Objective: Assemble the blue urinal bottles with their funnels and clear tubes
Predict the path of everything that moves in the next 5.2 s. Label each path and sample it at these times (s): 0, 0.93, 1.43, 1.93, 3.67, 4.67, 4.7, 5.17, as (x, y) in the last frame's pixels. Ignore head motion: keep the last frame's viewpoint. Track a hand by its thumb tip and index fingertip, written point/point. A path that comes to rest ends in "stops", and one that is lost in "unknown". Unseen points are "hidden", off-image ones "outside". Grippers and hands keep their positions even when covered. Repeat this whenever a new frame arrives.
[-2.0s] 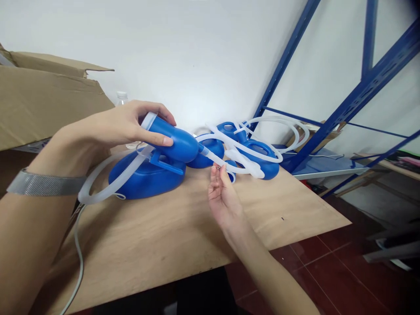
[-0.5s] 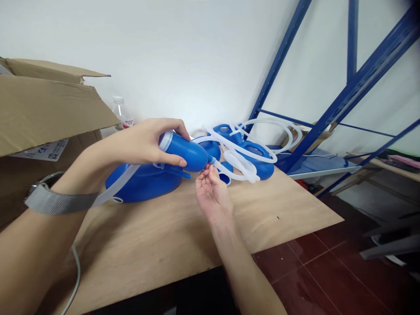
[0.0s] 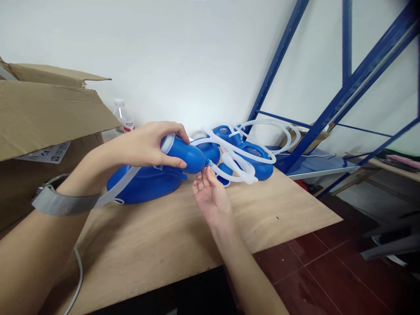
blue urinal bottle: (146, 184) (146, 184) (146, 184) (146, 184) (168, 188) (188, 192) (188, 191) (215, 203)
blue funnel with white rim: (185, 154) (178, 180) (176, 172) (145, 128) (201, 136) (211, 150) (212, 150) (232, 156)
clear corrugated tube: (237, 168) (251, 180) (326, 197) (242, 174) (267, 187) (297, 197) (298, 197) (299, 182)
left hand: (189, 164)/(188, 146) (170, 188)/(182, 167) (161, 179)/(175, 158) (142, 130)/(141, 97) (166, 181)/(170, 170) (190, 179)/(187, 168) (191, 179)/(187, 169) (210, 205)/(209, 182)
right hand: (205, 163)/(207, 165) (255, 188)/(252, 187) (393, 229)/(330, 204) (235, 198)/(214, 197) (208, 151)/(212, 132) (219, 186)/(226, 148) (222, 187)/(228, 149) (263, 179)/(260, 163)

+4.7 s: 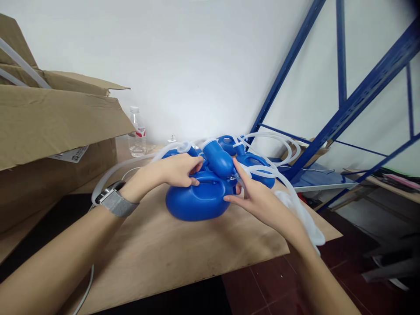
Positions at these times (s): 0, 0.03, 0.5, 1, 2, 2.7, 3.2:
blue urinal bottle: (199, 197) (199, 197) (223, 209) (241, 225) (240, 227) (272, 227) (284, 202)
blue funnel with white rim: (219, 159) (219, 159) (236, 165) (253, 174) (257, 178) (287, 180) (301, 172)
clear corrugated tube: (299, 208) (299, 208) (299, 194) (307, 194) (308, 196) (324, 190) (343, 191)
left hand: (197, 186)/(195, 175) (198, 185)/(195, 175) (217, 211)/(215, 189) (234, 209)/(231, 173) (250, 219)/(242, 162) (216, 214)/(212, 194) (216, 213)/(212, 194)
right hand: (224, 194)/(232, 158) (227, 194)/(234, 159) (265, 190)/(263, 174) (254, 228)/(279, 176) (250, 227)/(253, 205) (282, 226)/(284, 212) (289, 196)/(295, 190)

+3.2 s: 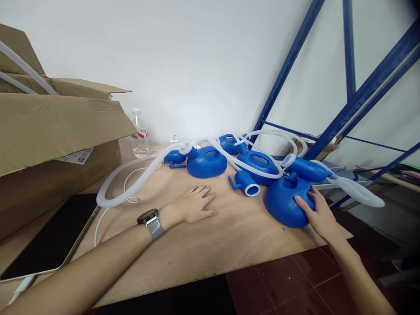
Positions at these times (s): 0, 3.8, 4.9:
blue urinal bottle: (289, 201) (278, 185) (278, 185)
blue funnel with white rim: (307, 170) (298, 160) (298, 160)
blue urinal bottle: (257, 166) (237, 153) (240, 154)
blue funnel with white rim: (247, 183) (249, 176) (259, 167)
clear corrugated tube with white cap: (243, 164) (232, 154) (255, 117)
left hand: (218, 212)/(215, 193) (203, 178)/(207, 162) (202, 177)/(207, 162)
right hand: (295, 194)/(301, 189) (243, 149)/(246, 146) (250, 129)/(249, 133)

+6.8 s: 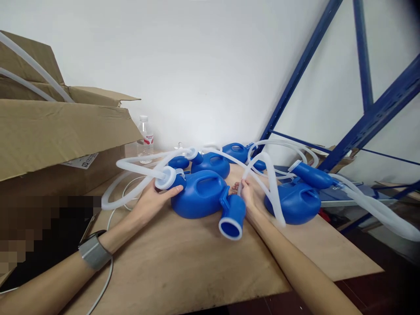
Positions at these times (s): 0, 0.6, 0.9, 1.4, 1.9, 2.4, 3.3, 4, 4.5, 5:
blue urinal bottle: (199, 194) (198, 193) (198, 193) (203, 196) (206, 203) (209, 200) (219, 204) stops
blue funnel with white rim: hidden (242, 244) (240, 253) (206, 244) (259, 267) stops
clear corrugated tube with white cap: hidden (208, 180) (210, 180) (214, 181) (214, 179) (214, 176) (224, 175) (229, 174) (239, 167) (240, 164)

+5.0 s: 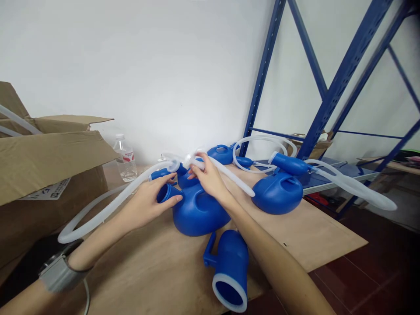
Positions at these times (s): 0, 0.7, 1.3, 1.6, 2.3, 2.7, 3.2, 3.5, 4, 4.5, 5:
blue urinal bottle: (200, 210) (200, 208) (198, 207) (195, 209) (192, 210) stops
clear corrugated tube with white cap: (217, 166) (220, 165) (242, 173) (239, 165) (214, 158) (211, 181) (205, 168) (208, 170) (212, 172) (216, 177) (219, 181)
left hand: (182, 195)/(179, 175) (179, 188)/(178, 166) (190, 178)/(189, 168) (191, 178)/(187, 168) (189, 179)/(184, 168) (189, 179)/(184, 168) (182, 175)/(184, 169) (189, 178)/(184, 166) (189, 178)/(183, 166) (189, 177)/(183, 166) (187, 177)/(187, 164)
right hand: (190, 167)/(192, 155) (196, 168)/(193, 155) (235, 152)/(225, 144) (241, 143)/(211, 150) (234, 148)/(259, 119) (207, 153)/(208, 153) (186, 187)/(186, 186) (191, 172)/(189, 169) (189, 185)/(183, 179) (188, 183)/(187, 179) (190, 178)/(193, 180)

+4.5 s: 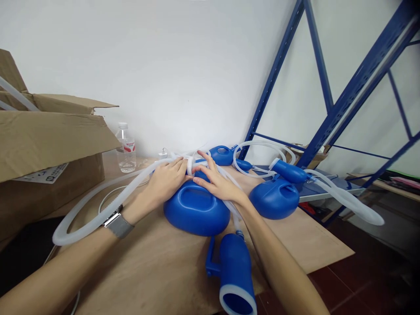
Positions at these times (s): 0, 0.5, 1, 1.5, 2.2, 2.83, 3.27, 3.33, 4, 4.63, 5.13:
blue urinal bottle: (196, 209) (196, 209) (193, 208) (188, 209) (180, 214) (178, 213) (154, 200) stops
blue funnel with white rim: (236, 271) (236, 271) (236, 271) (236, 271) (236, 271) (253, 271) (230, 239) (227, 236) (220, 229) (202, 216) (201, 217)
clear corrugated tube with white cap: (220, 177) (224, 181) (221, 185) (220, 185) (224, 190) (213, 194) (220, 183) stops
left hand: (192, 175)/(186, 163) (190, 174)/(191, 161) (187, 171)/(188, 157) (179, 170)/(176, 160) (172, 171)/(176, 158) (164, 168)/(180, 152) (211, 234)/(208, 228) (215, 252)/(213, 238) (212, 231)/(214, 231) (193, 207)/(193, 214) (194, 208)/(194, 215)
right hand: (192, 180)/(191, 176) (195, 175)/(197, 178) (208, 173)/(209, 178) (203, 188)/(202, 190) (210, 184)/(205, 177) (264, 270)/(233, 241) unknown

